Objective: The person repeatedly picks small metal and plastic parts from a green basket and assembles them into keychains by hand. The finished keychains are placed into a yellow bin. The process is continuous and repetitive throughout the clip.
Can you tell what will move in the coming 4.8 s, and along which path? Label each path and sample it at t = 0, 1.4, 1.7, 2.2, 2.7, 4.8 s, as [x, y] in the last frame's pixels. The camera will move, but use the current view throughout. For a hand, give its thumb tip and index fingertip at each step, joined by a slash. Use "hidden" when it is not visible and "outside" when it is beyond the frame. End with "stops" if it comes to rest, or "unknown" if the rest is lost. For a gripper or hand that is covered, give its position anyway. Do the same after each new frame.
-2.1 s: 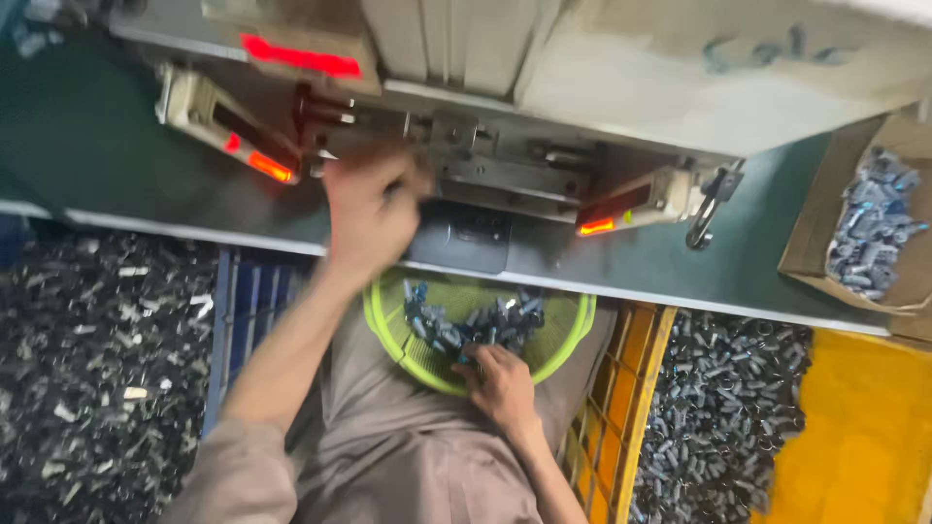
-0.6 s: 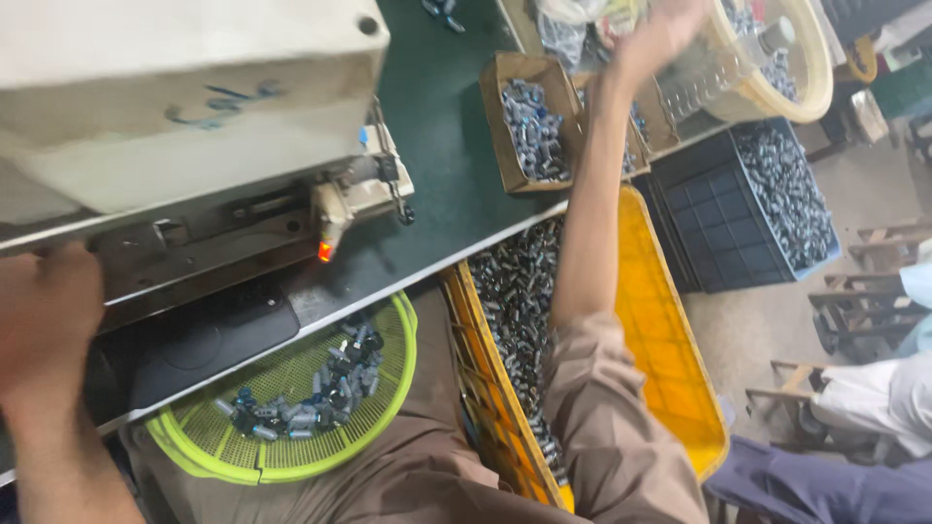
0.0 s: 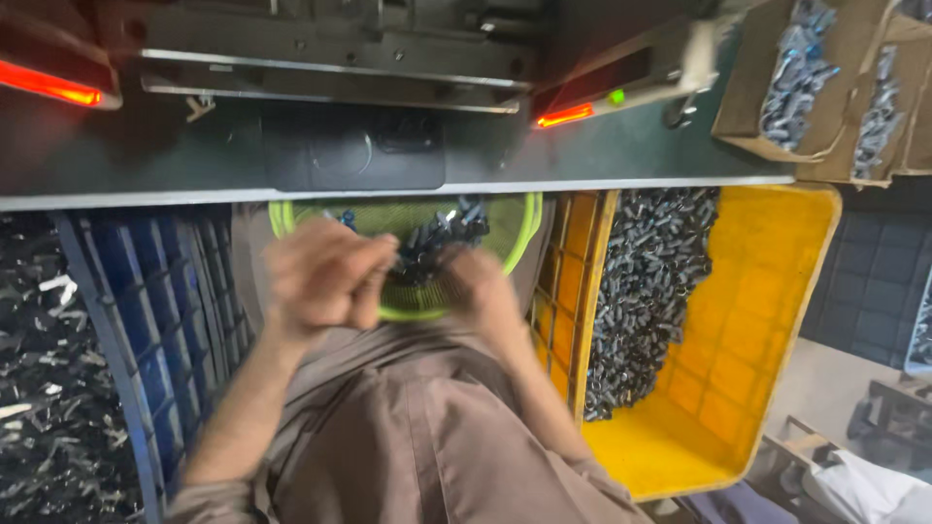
small grey-blue plastic part: hidden [448, 263] [445, 275] [454, 198] hidden hidden
left hand: [381, 250]/[386, 239] [428, 273]/[413, 256] [424, 279]/[416, 267] [342, 273]/[356, 266] [304, 293]/[335, 297] [462, 236]/[462, 224]
right hand: [444, 283]/[443, 253] [462, 263]/[476, 258] [457, 267]/[475, 267] [450, 190]/[482, 179] [391, 72]/[388, 79] [406, 87]/[402, 83]

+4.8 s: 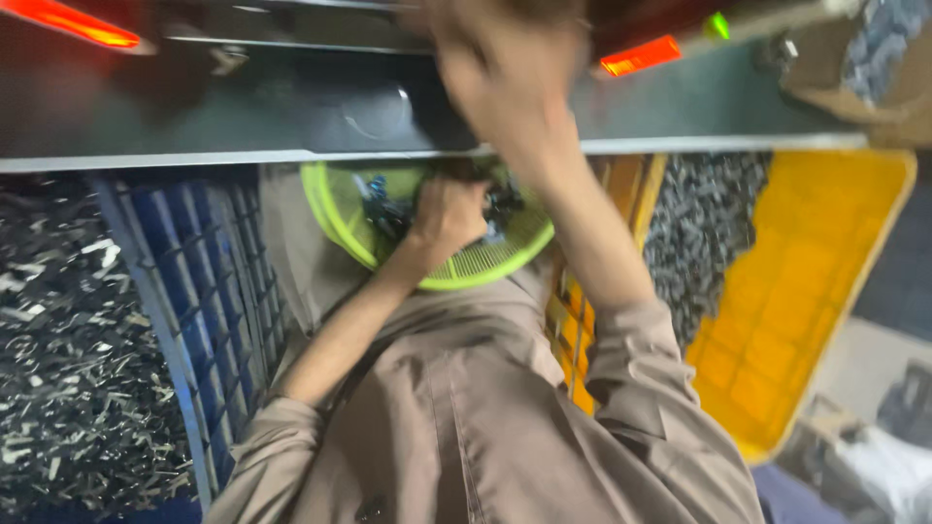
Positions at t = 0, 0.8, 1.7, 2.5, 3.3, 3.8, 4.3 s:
small grey-blue plastic part: hidden [446, 211] [471, 174] hidden hidden hidden hidden
small grey-blue plastic part: hidden hidden hidden hidden [450, 223] [471, 193] outside
left hand: [495, 199]/[494, 187] [408, 229]/[423, 202] [32, 297]/[67, 268] [486, 202]/[494, 188] [398, 244]/[417, 221] [400, 241]/[391, 233] [378, 271]/[397, 265]
right hand: [445, 29]/[440, 25] [448, 218]/[469, 200] [473, 195]/[478, 155] [481, 4]/outside [465, 218]/[484, 205] [463, 203]/[485, 173] outside

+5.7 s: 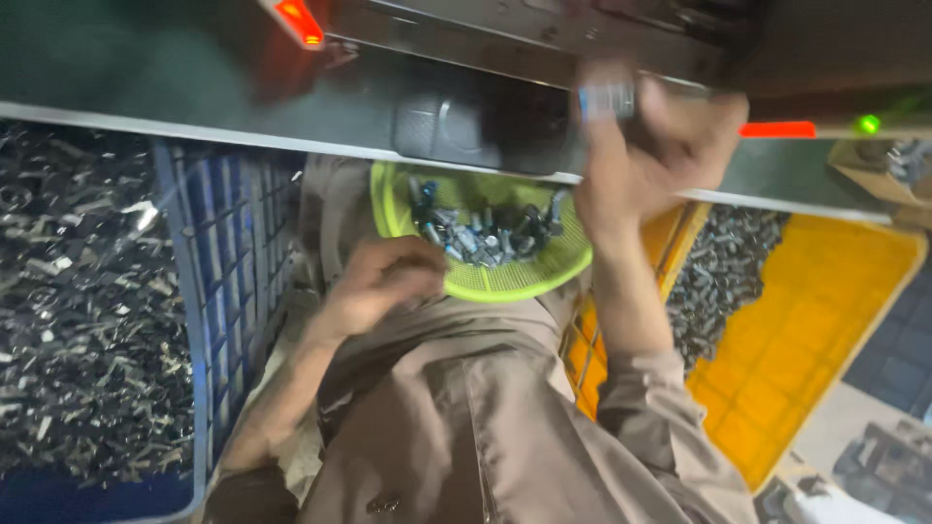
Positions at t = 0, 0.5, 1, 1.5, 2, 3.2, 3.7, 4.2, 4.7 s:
small grey-blue plastic part: hidden hidden [472, 290] [483, 251] [503, 241] hidden hidden hidden hidden
left hand: [424, 274]/[431, 257] [470, 249]/[476, 240] [463, 280]/[485, 263] [468, 253]/[468, 232] [482, 294]/[489, 275] [452, 267]/[446, 259] [460, 272]/[458, 257] [450, 248]/[452, 225] [501, 237]/[517, 220]

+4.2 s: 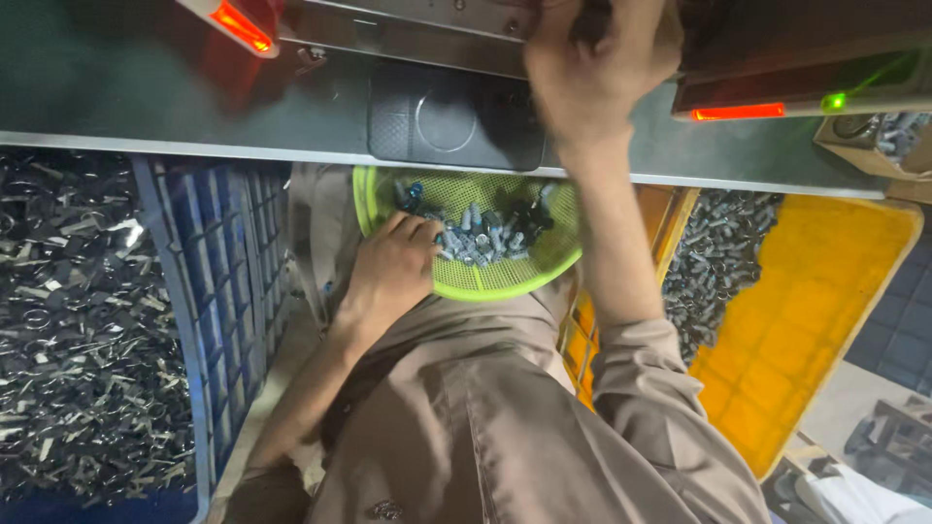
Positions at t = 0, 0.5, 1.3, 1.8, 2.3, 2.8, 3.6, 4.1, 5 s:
small grey-blue plastic part: hidden hidden hidden hidden hidden hidden [485, 253] [500, 225] hidden
left hand: [439, 247]/[439, 225] [491, 234]/[505, 216] [490, 257]/[485, 232] [459, 273]/[461, 262] [472, 266]/[471, 254] [522, 218]/[543, 202] [477, 261]/[467, 241] [467, 282]/[458, 276] [411, 253]/[419, 260]
right hand: outside [544, 64]/[548, 51] [524, 251]/[524, 230] [494, 239]/[512, 219] unknown

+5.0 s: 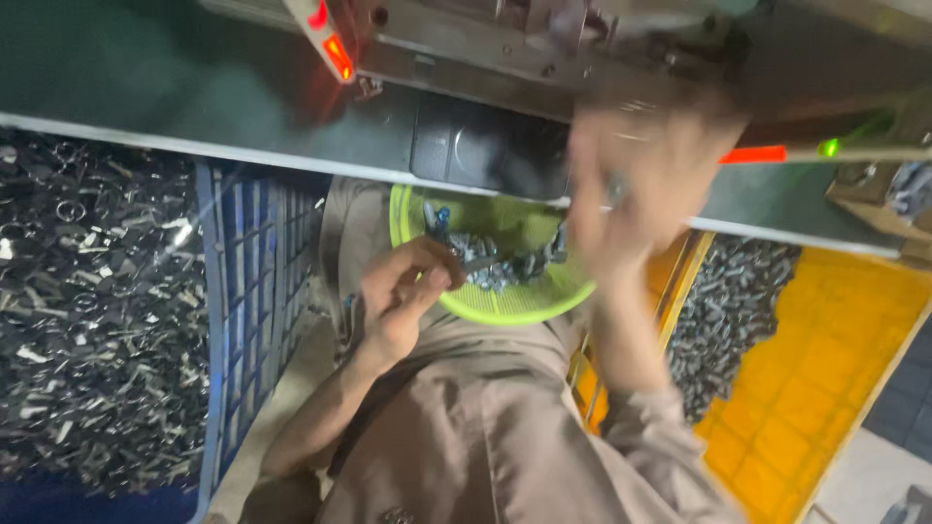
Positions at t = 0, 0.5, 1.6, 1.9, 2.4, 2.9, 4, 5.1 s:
small grey-blue plastic part: hidden hidden hidden hidden [532, 262] [509, 270] hidden hidden
left hand: [439, 270]/[445, 277] [473, 271]/[467, 250] [441, 295]/[454, 288] [462, 282]/[466, 282] [483, 299]/[480, 290] [489, 276]/[487, 270] [447, 279]/[453, 291] [362, 372]/[370, 343]
right hand: [576, 148]/[572, 149] [494, 259]/[505, 251] [622, 123]/[625, 107] [541, 283]/[539, 259] [522, 270]/[536, 241] [508, 273]/[532, 263] [601, 57]/[590, 52] [496, 263]/[507, 256]

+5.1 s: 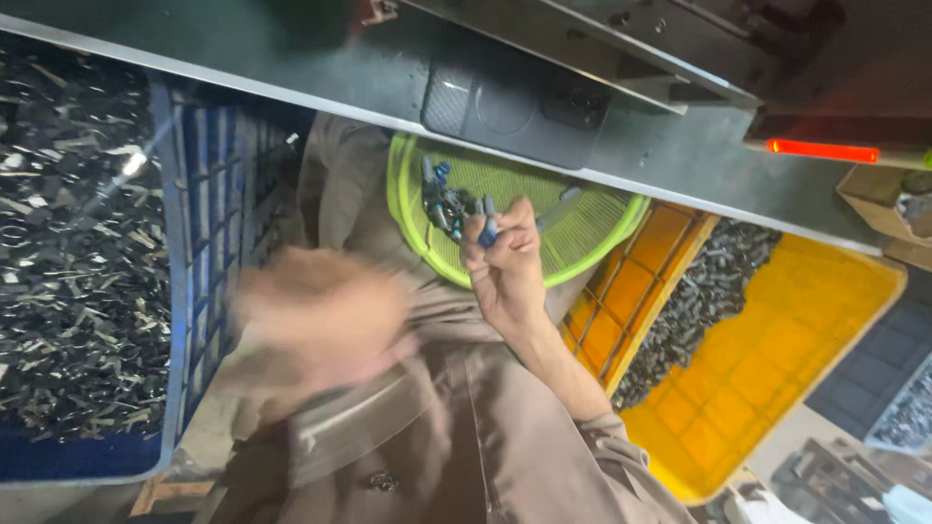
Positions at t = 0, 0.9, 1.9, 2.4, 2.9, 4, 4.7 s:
small grey-blue plastic part: hidden hidden [505, 255] [515, 237] hidden hidden hidden
thin metal strip with ring: hidden hidden hidden hidden [460, 231] [358, 268] [446, 237]
left hand: [365, 344]/[378, 316] [487, 218]/[491, 207] [464, 263]/[479, 250] [468, 274]/[462, 236] [459, 226]/[467, 193] [436, 273]/[436, 261] [485, 236]/[474, 226]
right hand: [501, 229]/[512, 221] [668, 111]/[670, 84] [517, 261]/[530, 242] [510, 237]/[525, 221] [666, 2]/outside [461, 256]/[474, 227] [492, 223]/[520, 209]

